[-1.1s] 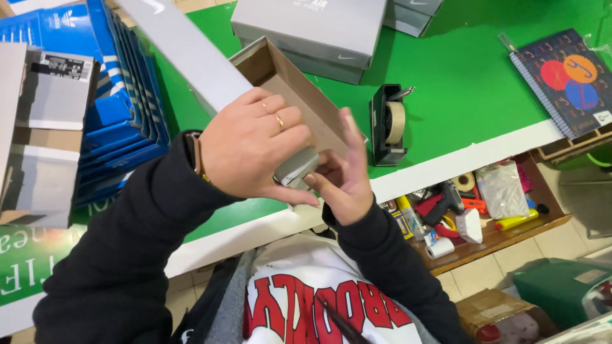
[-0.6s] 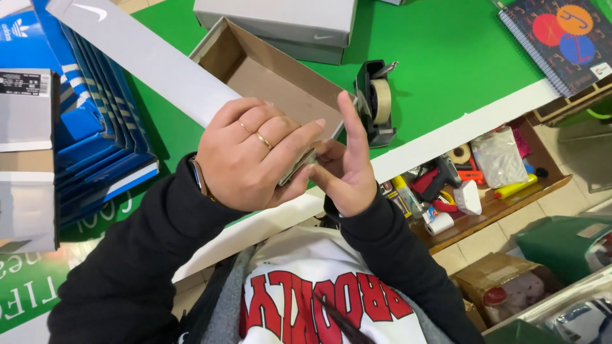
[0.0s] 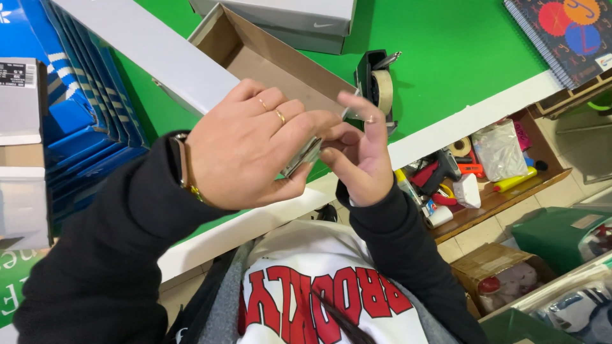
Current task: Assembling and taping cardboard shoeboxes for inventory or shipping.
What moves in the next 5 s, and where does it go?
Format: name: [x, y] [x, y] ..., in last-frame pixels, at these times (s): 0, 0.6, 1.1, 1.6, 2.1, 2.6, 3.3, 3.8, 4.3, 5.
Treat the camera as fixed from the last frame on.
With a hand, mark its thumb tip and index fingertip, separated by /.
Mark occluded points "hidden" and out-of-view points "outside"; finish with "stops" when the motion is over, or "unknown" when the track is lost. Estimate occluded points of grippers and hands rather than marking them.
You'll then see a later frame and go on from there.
open grey Nike shoebox with hinged lid: [229, 81] [235, 76] [227, 77] [215, 71] [214, 73] [206, 63] [199, 63] [227, 97] [258, 102] [254, 101]
left hand: [305, 158]/[327, 119] [297, 192]/[331, 147] [301, 192]/[340, 144] [299, 195]/[341, 142] [290, 195]/[328, 150] [287, 192]/[327, 144] [296, 209]/[338, 158] [276, 216]/[317, 164] [287, 210]/[323, 159] [293, 212]/[326, 159]
right hand: [323, 155]/[347, 103] [402, 138]/[393, 120] [333, 168]/[327, 169] [322, 165]/[322, 173] [310, 165]/[317, 171] [310, 176]/[310, 175] [313, 175]/[303, 168] [440, 97]/[442, 87] [378, 131]/[379, 133] [380, 151]/[379, 149]

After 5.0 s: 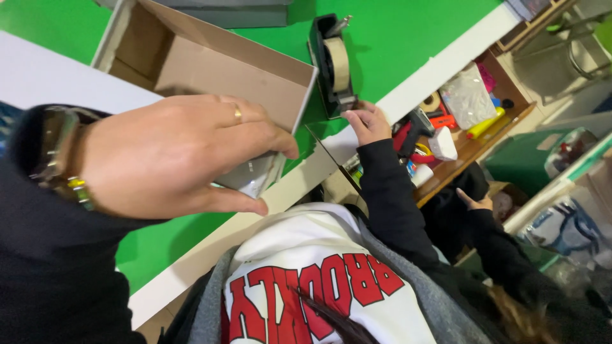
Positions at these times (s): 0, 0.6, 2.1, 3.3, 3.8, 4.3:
open grey Nike shoebox with hinged lid: [177, 91] [129, 80] [142, 82] [157, 126] [149, 152] [157, 135]
left hand: [256, 215]/[284, 148] [258, 216]/[293, 153] [264, 212]/[331, 62] [240, 152]/[285, 105] [240, 241]/[204, 237] [247, 227]/[240, 238]
right hand: [350, 116]/[348, 113] [351, 119]/[354, 118] [294, 158]/[291, 161] [288, 215]/[275, 192] [246, 230]/[232, 219] [255, 221]/[245, 211]

